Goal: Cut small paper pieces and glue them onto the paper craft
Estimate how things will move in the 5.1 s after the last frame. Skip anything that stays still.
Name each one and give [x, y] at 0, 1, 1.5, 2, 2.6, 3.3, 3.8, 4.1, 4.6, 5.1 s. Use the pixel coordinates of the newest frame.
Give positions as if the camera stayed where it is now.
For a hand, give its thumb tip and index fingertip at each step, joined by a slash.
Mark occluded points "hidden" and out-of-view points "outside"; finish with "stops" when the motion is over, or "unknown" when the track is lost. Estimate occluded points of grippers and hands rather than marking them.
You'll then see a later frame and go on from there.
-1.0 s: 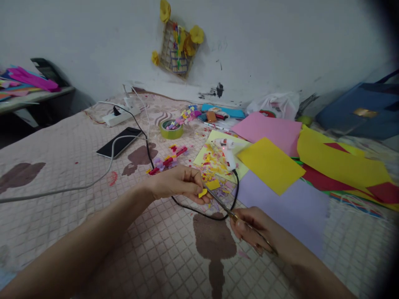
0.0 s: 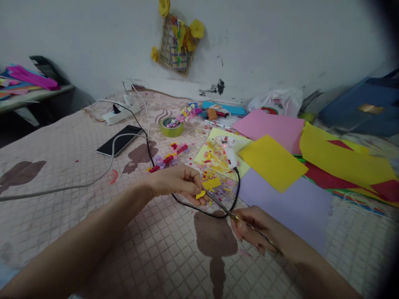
gold-handled metal scissors: [238, 218] [237, 220] [237, 220] [238, 204] [240, 191] [236, 191] [235, 197] [231, 203] stops
small yellow paper piece: [200, 194] [199, 196] [199, 196] [204, 190] [221, 190] [221, 199] [219, 181] [215, 175] stops
left hand: [205, 195]/[200, 194] [204, 197]/[199, 194] [204, 197]/[199, 194] [209, 191]/[203, 189] [223, 190]/[218, 193] [225, 202]/[219, 202] [220, 184]/[214, 187] [214, 177]/[210, 181] stops
right hand: [233, 222]/[241, 241] [231, 222]/[244, 241] [231, 225]/[245, 241] [234, 206]/[242, 225] [223, 200]/[222, 202] [225, 201]/[226, 207] [231, 197]/[234, 220] [224, 206]/[236, 222] [222, 207]/[229, 223] [223, 207]/[230, 223]

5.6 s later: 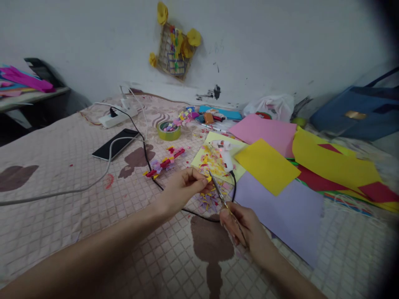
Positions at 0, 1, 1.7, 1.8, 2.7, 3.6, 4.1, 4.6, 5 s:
gold-handled metal scissors: [227, 208] [227, 208] [232, 209] [232, 209] [233, 211] [233, 212] [234, 199] [232, 195] [234, 194]
small yellow paper piece: [209, 179] [209, 179] [209, 182] [209, 182] [208, 183] [209, 183] [212, 187] [216, 204] [217, 201]
left hand: [209, 180]/[206, 183] [209, 181]/[206, 184] [210, 183]/[205, 185] [210, 184]/[205, 185] [210, 186]/[204, 186] [210, 185]/[203, 186] [211, 190]/[207, 192] [218, 204]/[215, 206] [220, 205]/[214, 203]
right hand: [219, 210]/[226, 226] [219, 209]/[227, 227] [227, 211]/[230, 230] [227, 211]/[231, 231] [227, 212]/[239, 232] [227, 212]/[234, 233] [229, 205]/[230, 220] [220, 203]/[220, 207] [220, 203]/[221, 206]

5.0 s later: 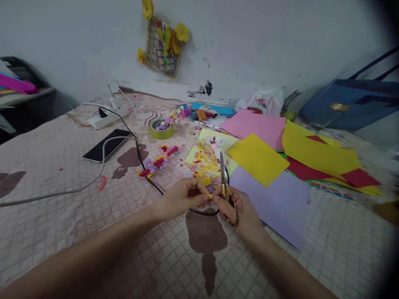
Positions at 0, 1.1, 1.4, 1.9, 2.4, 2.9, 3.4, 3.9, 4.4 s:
gold-handled metal scissors: [226, 189] [227, 191] [232, 205] [233, 211] stops
small yellow paper piece: [209, 196] [208, 190] [201, 179] stops
left hand: [212, 199]/[207, 198] [212, 194]/[206, 194] [203, 181]/[198, 182] stops
right hand: [213, 198]/[214, 201] [219, 196]/[218, 207] [227, 209]/[228, 224] [231, 214]/[238, 229] [229, 214]/[240, 230] [230, 215]/[239, 230] [229, 214]/[238, 230] [229, 215]/[240, 230] [225, 215]/[238, 229]

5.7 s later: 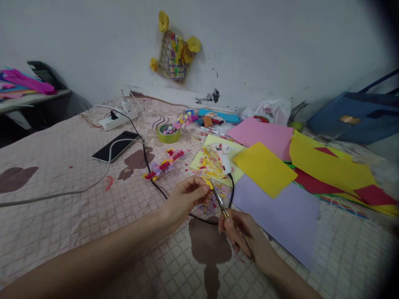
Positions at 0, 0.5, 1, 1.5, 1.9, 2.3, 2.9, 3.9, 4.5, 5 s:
gold-handled metal scissors: [226, 214] [225, 214] [223, 214] [223, 214] [223, 214] [225, 215] [229, 213] [251, 193] [253, 193] [256, 195]
small yellow paper piece: [209, 184] [210, 186] [210, 187] [210, 187] [210, 188] [211, 188] [211, 187] [198, 180] [192, 173] [195, 173]
left hand: [211, 188]/[207, 190] [211, 189]/[208, 192] [212, 190]/[209, 194] [211, 190]/[208, 194] [211, 191]/[208, 194] [212, 191]/[209, 193] [212, 190]/[207, 191] [200, 180]/[195, 184] [194, 172]/[189, 177] [196, 172]/[191, 179]
right hand: [224, 216]/[228, 234] [220, 217]/[226, 235] [220, 218]/[224, 236] [219, 219]/[228, 237] [218, 219]/[228, 237] [220, 219]/[229, 238] [224, 215]/[228, 234] [252, 204]/[258, 206] [257, 203]/[257, 198] [263, 199]/[261, 199]

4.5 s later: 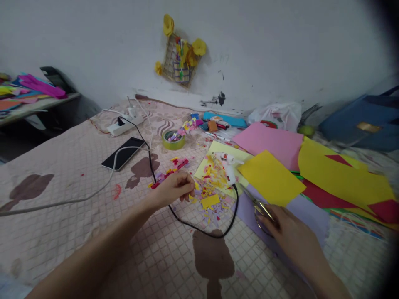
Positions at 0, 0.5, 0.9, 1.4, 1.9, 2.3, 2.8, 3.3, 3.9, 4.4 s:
gold-handled metal scissors: [258, 205] [261, 208] [265, 210] stops
small yellow paper piece: [197, 186] [199, 187] [205, 192] [207, 197] [210, 200] [208, 201] [209, 202] [209, 202] [207, 208] [207, 208]
left hand: [198, 186]/[194, 190] [201, 186]/[196, 192] [206, 191]/[201, 196] [206, 199]/[205, 202] [209, 199]/[208, 200] [209, 201]/[207, 201] [211, 205]/[209, 202] [209, 200]/[205, 203] [188, 197]/[191, 195] [188, 198]/[191, 195]
right hand: [262, 217]/[263, 211] [269, 213]/[266, 211] [229, 200]/[225, 201] [207, 199]/[208, 208] [211, 204]/[212, 210] [210, 206]/[211, 211] [212, 198]/[214, 209] [208, 203]/[212, 211] [210, 210]/[214, 216] [210, 211]/[214, 215]

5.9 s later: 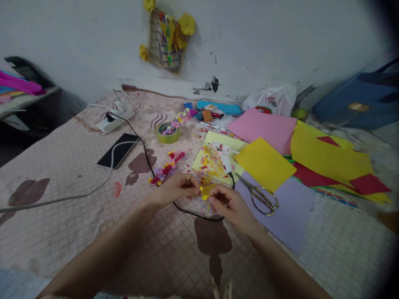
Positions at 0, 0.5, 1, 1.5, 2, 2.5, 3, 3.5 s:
small yellow paper piece: [205, 198] [204, 200] [206, 201] [205, 200] [205, 198] [198, 206] stops
tiny yellow paper cutout: [201, 189] [204, 194] [204, 197] [203, 194] [203, 196] [196, 191] [178, 185] [147, 166]
left hand: [202, 193]/[199, 191] [206, 197]/[205, 198] [207, 205]/[206, 201] [206, 201]/[204, 198] [206, 194]/[205, 197] [198, 191]/[197, 193] [180, 184]/[178, 186] [146, 166]/[144, 168]
right hand: [210, 199]/[211, 203] [211, 201]/[210, 205] [212, 202]/[210, 204] [207, 197]/[209, 201] [207, 196]/[211, 203] [205, 204]/[206, 211] [210, 197]/[211, 206] [209, 198]/[211, 206]

